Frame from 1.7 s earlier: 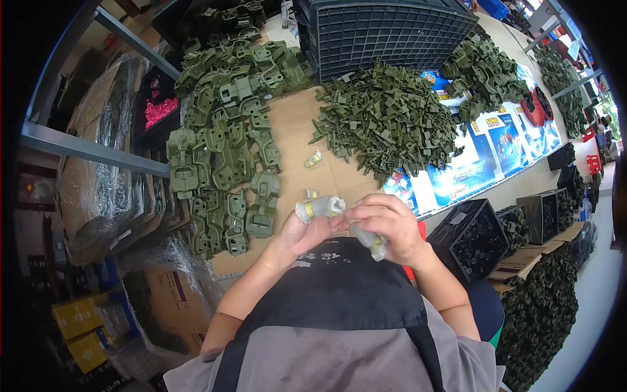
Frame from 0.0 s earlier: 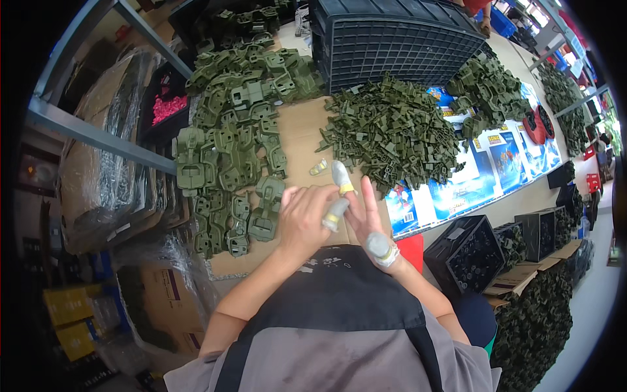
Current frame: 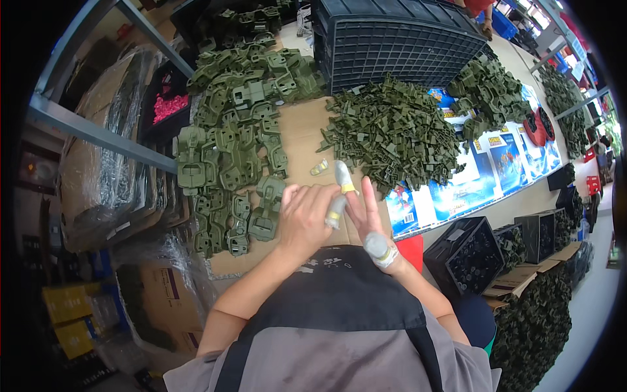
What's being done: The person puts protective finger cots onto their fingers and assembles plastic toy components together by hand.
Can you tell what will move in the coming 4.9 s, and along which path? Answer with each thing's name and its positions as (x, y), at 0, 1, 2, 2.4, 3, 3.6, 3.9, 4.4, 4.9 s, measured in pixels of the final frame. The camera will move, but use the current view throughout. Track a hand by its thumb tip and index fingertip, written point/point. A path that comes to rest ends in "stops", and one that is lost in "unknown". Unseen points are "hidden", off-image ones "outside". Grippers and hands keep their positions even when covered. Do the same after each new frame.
left hand: (332, 203)/(334, 191) (331, 208)/(329, 205) (339, 199)/(338, 189) (341, 218)/(337, 208) (310, 188)/(316, 175) (331, 222)/(336, 217) (324, 230)/(329, 223) (322, 224)/(324, 237) (332, 201)/(328, 188)
right hand: (369, 239)/(362, 180) (320, 258)/(340, 183) (398, 202)/(366, 162) (313, 248)/(312, 207) (301, 231)/(308, 187) (347, 246)/(329, 210) (325, 255)/(330, 199) (365, 218)/(323, 200) (368, 233)/(380, 175)

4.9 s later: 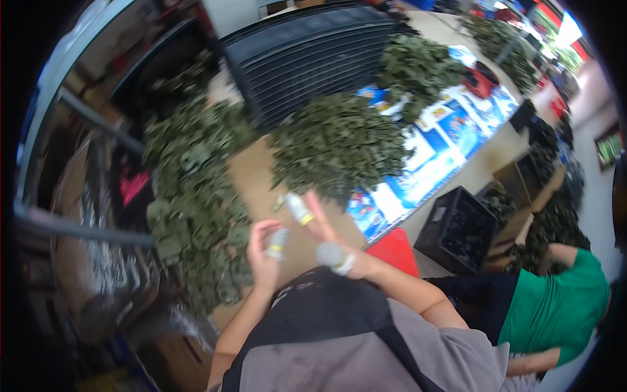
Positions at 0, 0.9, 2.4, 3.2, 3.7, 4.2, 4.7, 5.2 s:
left hand: (284, 233)/(277, 223) (294, 241)/(293, 239) (290, 228)/(287, 214) (292, 242)/(286, 236) (248, 216)/(248, 202) (310, 232)/(311, 223) (301, 248)/(306, 237) (303, 234)/(299, 224)
right hand: (315, 251)/(312, 196) (288, 270)/(302, 211) (319, 218)/(307, 186) (285, 269)/(283, 214) (317, 239)/(280, 227) (320, 251)/(321, 243) (305, 259)/(293, 240) (338, 227)/(308, 200)

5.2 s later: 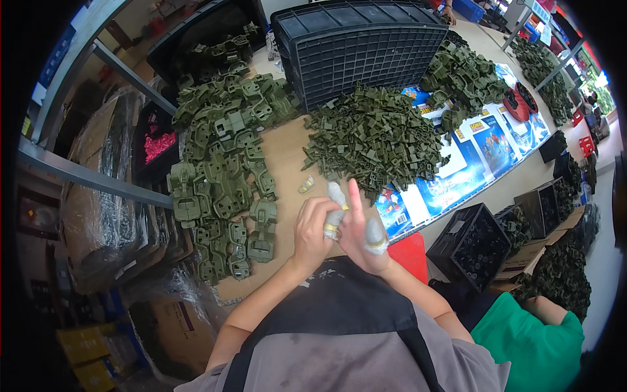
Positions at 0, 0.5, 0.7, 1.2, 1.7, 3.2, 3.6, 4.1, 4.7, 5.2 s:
left hand: (337, 219)/(337, 208) (332, 214)/(342, 218) (347, 230)/(357, 227) (349, 219)/(362, 196) (289, 231)/(301, 225) (303, 228)/(306, 224) (305, 230)/(308, 225) (306, 237)/(307, 233) (308, 247)/(314, 238) (304, 220)/(304, 211)
right hand: (380, 219)/(349, 186) (345, 256)/(355, 193) (400, 233)/(359, 184) (400, 227)/(369, 185) (310, 229)/(302, 208) (320, 246)/(320, 242) (321, 248)/(318, 243) (324, 251)/(324, 250) (321, 263)/(318, 262) (316, 243)/(308, 230)

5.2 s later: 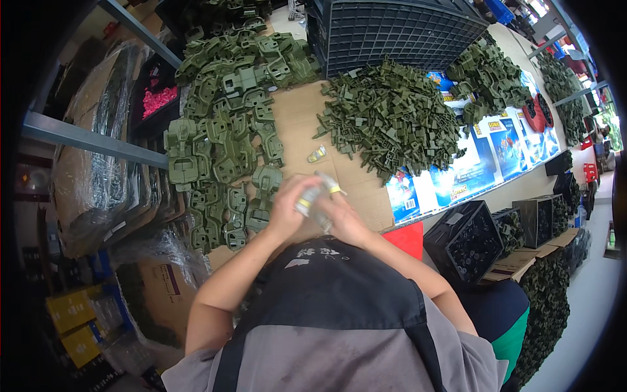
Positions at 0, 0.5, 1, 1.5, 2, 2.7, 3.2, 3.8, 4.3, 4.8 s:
white and yellow finger cot: (316, 154) (316, 154) (316, 154) (326, 129) hidden hidden hidden hidden hidden hidden
green toy car body shell: (263, 197) (263, 197) (263, 197) hidden hidden hidden hidden (259, 192) (288, 186) (307, 188)
left hand: (315, 194)/(316, 184) (326, 205)/(334, 194) (273, 209)/(283, 203) (270, 211)/(278, 207) (287, 195)/(294, 194) (286, 211)/(289, 209) (290, 219)/(298, 206) (261, 209)/(251, 194) (285, 196)/(286, 186) (301, 186)/(288, 167)
right hand: (323, 219)/(316, 204) (303, 231)/(301, 195) (324, 200)/(316, 185) (334, 137)/(329, 131) unknown

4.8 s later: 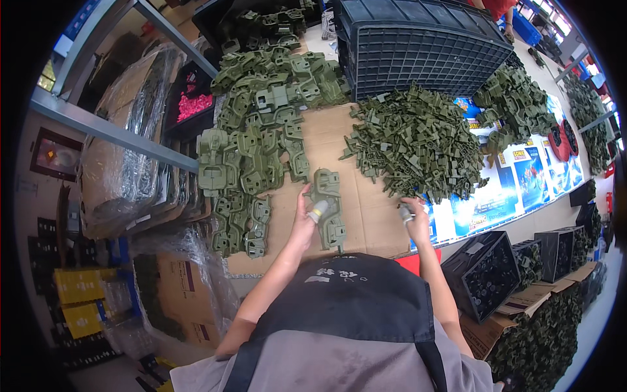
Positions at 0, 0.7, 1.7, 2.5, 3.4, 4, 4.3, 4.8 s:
green toy car body shell: (328, 208) (336, 210) (344, 229) stops
green toy car chassis: (330, 216) (336, 216) (274, 226) (319, 243) (322, 250) (306, 223) (315, 232) (334, 242)
small green plastic axle piece: (403, 204) (368, 203) (370, 202) (347, 216) (343, 235) (308, 193) (318, 203) (349, 212)
small green plastic axle piece: hidden hidden hidden hidden hidden hidden (402, 195) (351, 256)
left hand: (322, 205)/(312, 186) (336, 229)/(305, 206) (248, 221)/(278, 202) (333, 236)/(335, 211) (339, 261)/(346, 228) (293, 206)/(310, 206) (306, 213)/(327, 215) (331, 214)/(352, 216)
right hand: (403, 214)/(402, 200) (354, 231)/(353, 209) (366, 216)/(374, 200) (366, 238)/(357, 221) (357, 248)/(351, 236) (408, 218)/(404, 205) (406, 207)/(402, 200) (367, 262)/(361, 251)

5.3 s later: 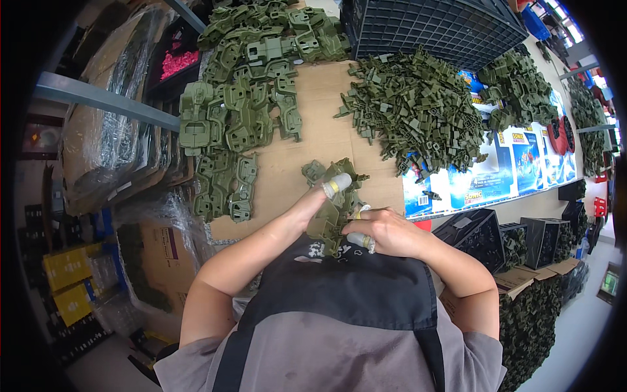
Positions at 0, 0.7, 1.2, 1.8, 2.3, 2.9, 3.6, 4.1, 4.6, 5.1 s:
green toy car body shell: (313, 172) (313, 172) (348, 157) (304, 167) (347, 196) (346, 222) (329, 211) (324, 219) (345, 190) (360, 197)
green toy car chassis: (333, 209) (323, 205) (288, 172) (306, 176) (346, 204) (345, 232) (328, 219) (325, 227) (348, 201) (361, 208)
small green plastic axle piece: (351, 178) (337, 167) hidden hidden hidden hidden hidden hidden hidden hidden
small green plastic axle piece: (338, 235) (327, 242) hidden hidden hidden hidden hidden hidden hidden hidden
left hand: (343, 178)/(355, 183) (323, 178)/(326, 172) (281, 163)/(279, 151) (316, 171)/(301, 153) (336, 199)/(328, 146) (325, 230)/(352, 199) (327, 232)/(329, 198) (317, 232)/(324, 200) (331, 194)/(326, 146) (335, 223)/(324, 147)
right hand: (368, 239)/(348, 230) (348, 239)/(334, 226) (359, 191)/(364, 163) (337, 218)/(338, 176) (362, 208)/(366, 174) (362, 233)/(354, 205) (341, 226)/(340, 186) (342, 228)/(323, 191) (371, 201)/(398, 149) (395, 225)/(407, 184)

